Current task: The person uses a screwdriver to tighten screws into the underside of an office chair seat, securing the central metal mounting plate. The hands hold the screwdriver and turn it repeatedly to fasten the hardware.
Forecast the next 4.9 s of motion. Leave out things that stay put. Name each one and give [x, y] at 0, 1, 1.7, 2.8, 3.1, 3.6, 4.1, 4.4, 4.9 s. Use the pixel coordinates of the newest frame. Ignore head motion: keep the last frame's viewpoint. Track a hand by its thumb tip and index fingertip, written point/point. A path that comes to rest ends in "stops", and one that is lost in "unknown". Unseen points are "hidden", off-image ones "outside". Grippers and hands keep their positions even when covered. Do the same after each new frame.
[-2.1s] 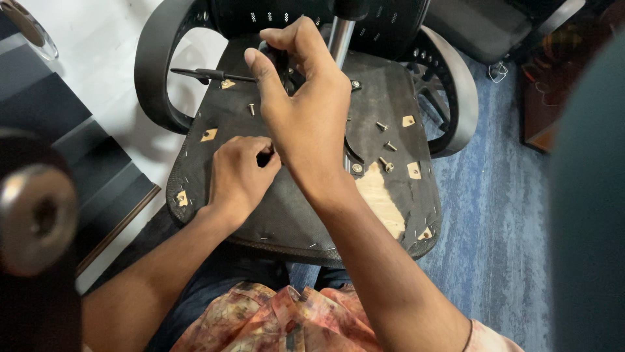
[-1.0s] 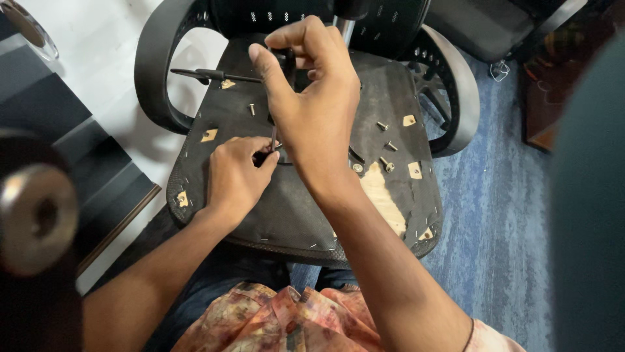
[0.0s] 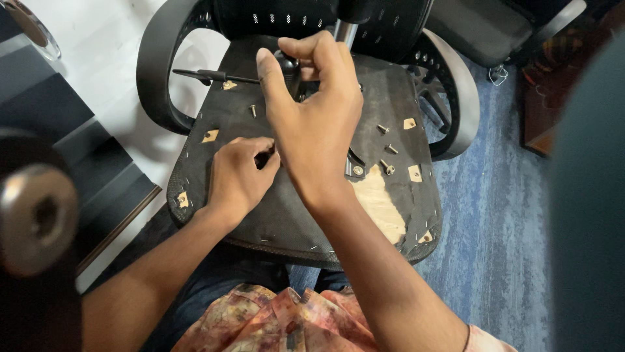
black-handled screwdriver: [288, 83] [289, 86] [296, 86] [283, 91] [288, 85] [277, 88] [279, 80] [282, 80] [275, 81]
left hand: [276, 154]/[272, 145] [281, 158]/[273, 149] [276, 158]/[273, 146] [273, 159]/[268, 154] [275, 155]/[270, 144] [269, 154]/[267, 155] [263, 158]/[266, 153] [265, 154]/[268, 149] [273, 153]/[267, 146]
right hand: [268, 57]/[285, 52] [265, 54]/[280, 49] [277, 48]/[284, 51] [249, 64]/[271, 64] [256, 50]/[285, 53] [242, 59]/[267, 58] [244, 54]/[267, 47] [251, 51]/[275, 45] [246, 52]/[262, 40]

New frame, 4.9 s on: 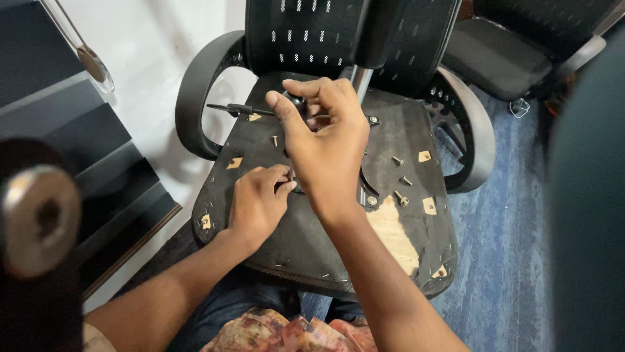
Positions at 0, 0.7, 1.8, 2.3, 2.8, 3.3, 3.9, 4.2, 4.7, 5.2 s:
black-handled screwdriver: [298, 122] [303, 129] [299, 136] [298, 135] [298, 136] [299, 135] [298, 134] [295, 132] [298, 132] [303, 131]
right hand: [274, 99]/[288, 89] [299, 87]/[305, 72] [289, 94]/[299, 92] [291, 99]/[302, 93] [293, 100]/[306, 91] [293, 93]/[303, 86] [288, 90]/[300, 85] [291, 88]/[291, 73] [301, 91]/[301, 73] [309, 85]/[309, 71]

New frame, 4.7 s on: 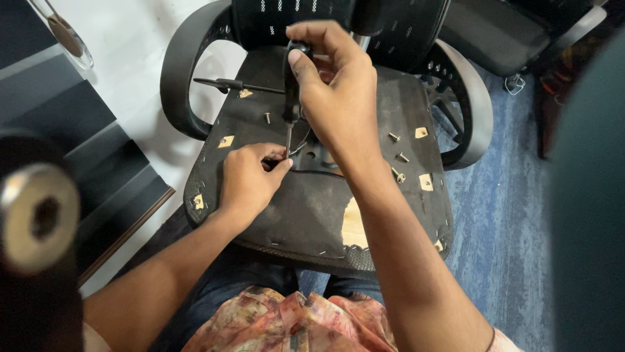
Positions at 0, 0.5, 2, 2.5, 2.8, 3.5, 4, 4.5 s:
right hand: [293, 53]/[293, 32] [303, 47]/[302, 31] [290, 55]/[294, 44] [285, 53]/[294, 48] [300, 57]/[301, 49] [283, 66]/[300, 61] [280, 57]/[298, 53] [293, 65]/[297, 48]

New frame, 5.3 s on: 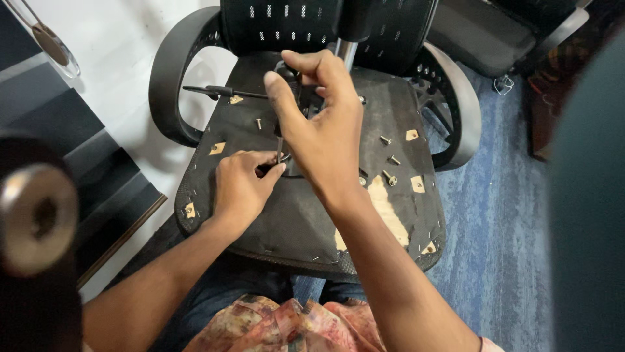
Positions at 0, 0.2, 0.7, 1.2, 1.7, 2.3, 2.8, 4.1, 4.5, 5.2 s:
left hand: [284, 164]/[279, 154] [281, 164]/[279, 155] [285, 162]/[282, 156] [281, 164]/[279, 154] [284, 162]/[280, 153] [282, 165]/[280, 158] [285, 164]/[280, 159] [283, 151]/[279, 149] stops
right hand: [272, 78]/[286, 60] [259, 79]/[283, 70] [267, 73]/[284, 65] [273, 74]/[292, 71] [266, 84]/[267, 61] [260, 85]/[278, 73] [274, 85]/[298, 69] [270, 75]/[275, 55] [265, 75]/[281, 58] [269, 70]/[288, 60]

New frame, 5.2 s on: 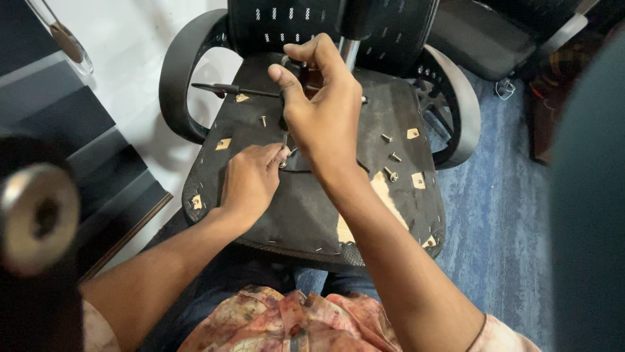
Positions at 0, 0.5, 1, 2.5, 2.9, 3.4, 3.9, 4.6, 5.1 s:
black-handled screwdriver: [288, 108] [293, 106] [378, 111] [388, 124] [380, 128] [389, 129] [386, 131] stops
left hand: [286, 150]/[282, 150] [288, 150]/[279, 156] [363, 160]/[358, 159] [369, 180]/[360, 168] [369, 181]/[364, 174] [373, 177]/[364, 167] [381, 188]/[369, 187] [380, 176]/[368, 181] [368, 175]/[364, 174]
right hand: [275, 67]/[293, 58] [285, 72]/[302, 61] [393, 68]/[403, 52] [406, 90]/[407, 72] [391, 92]/[398, 74] [394, 86]/[413, 84] [390, 86]/[410, 88] [394, 77]/[413, 74] [384, 84]/[406, 86]

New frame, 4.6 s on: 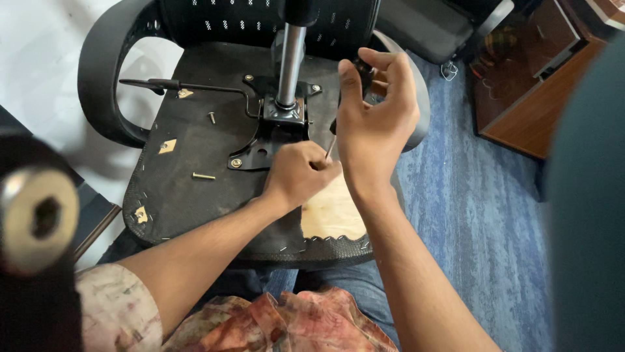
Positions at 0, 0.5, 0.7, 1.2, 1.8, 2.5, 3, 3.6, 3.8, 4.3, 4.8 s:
left hand: [339, 164]/[328, 169] [327, 163]/[323, 162] [326, 164]/[323, 164] [327, 165]/[325, 157] [324, 161]/[325, 157] [324, 162]/[322, 159] [327, 161]/[325, 161] [326, 164]/[325, 162] stops
right hand: [342, 58]/[362, 54] [333, 66]/[356, 68] [329, 68]/[350, 66] [338, 66]/[358, 65] [333, 72]/[352, 73] [358, 71]/[368, 67] [357, 73]/[355, 58] [335, 78]/[354, 67] [343, 76]/[363, 69] [350, 77]/[359, 67] [361, 71]/[363, 61]

